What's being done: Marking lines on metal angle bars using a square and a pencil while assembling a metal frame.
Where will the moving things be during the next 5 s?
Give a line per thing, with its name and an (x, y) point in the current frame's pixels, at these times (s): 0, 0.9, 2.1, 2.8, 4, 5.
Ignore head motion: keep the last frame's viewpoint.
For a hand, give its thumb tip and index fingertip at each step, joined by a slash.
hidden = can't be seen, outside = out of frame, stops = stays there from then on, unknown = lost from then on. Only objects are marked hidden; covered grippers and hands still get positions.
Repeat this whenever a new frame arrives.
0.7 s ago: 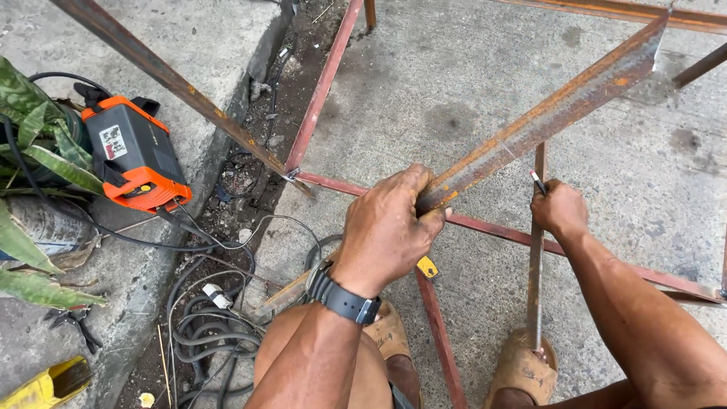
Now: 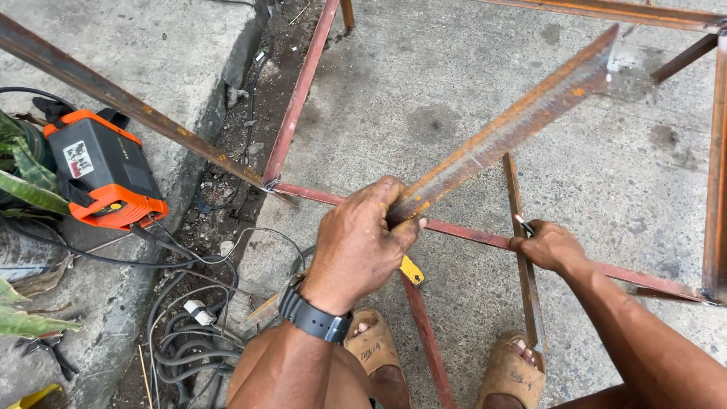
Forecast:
long rusty angle bar: (500, 136) (473, 134) (483, 129) (462, 120) (482, 133) (525, 188)
short rusty angle bar: (524, 252) (508, 128) (480, 148) (511, 202) stops
red painted angle bar: (423, 324) (423, 324) (423, 324) (423, 324) (419, 307) (419, 299)
small marking pencil: (524, 225) hidden hidden (508, 198) (422, 293) (430, 330)
left hand: (410, 219)/(407, 205) (408, 209)/(390, 207) (413, 209)/(390, 205) (403, 220)/(370, 217) (395, 232)/(373, 228) (426, 261)/(431, 223)
right hand: (504, 244)/(520, 235) (522, 161)/(517, 173) (481, 167)/(490, 172) (506, 206)/(505, 201) (413, 300)/(413, 304) (429, 339)/(437, 341)

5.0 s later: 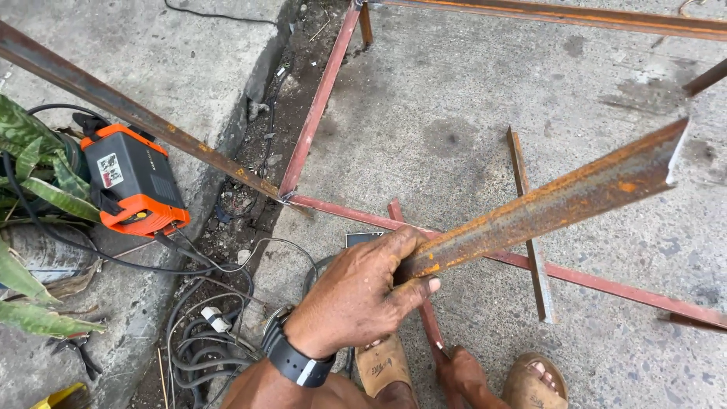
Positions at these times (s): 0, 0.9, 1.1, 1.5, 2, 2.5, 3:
long rusty angle bar: (534, 214) (358, 167) (326, 196) (474, 219) (412, 169) (371, 142) (433, 210)
red painted angle bar: (429, 318) (377, 322) (399, 302) (421, 250) (345, 260) (293, 222) (372, 280)
small marking pencil: (442, 350) (424, 386) (436, 368) (438, 358) (448, 310) (397, 279) (552, 300)
left hand: (431, 286)/(437, 246) (356, 249)/(336, 231) (340, 271)/(308, 264) (461, 314)/(408, 230) (370, 264)/(344, 225) (326, 250)/(302, 208) (397, 280)/(390, 248)
right hand: (440, 360)/(449, 363) (431, 399)/(427, 389) (437, 388)/(434, 377) (429, 368)/(434, 357) (445, 323)/(446, 308) (399, 298)/(395, 282) (548, 318)/(540, 296)

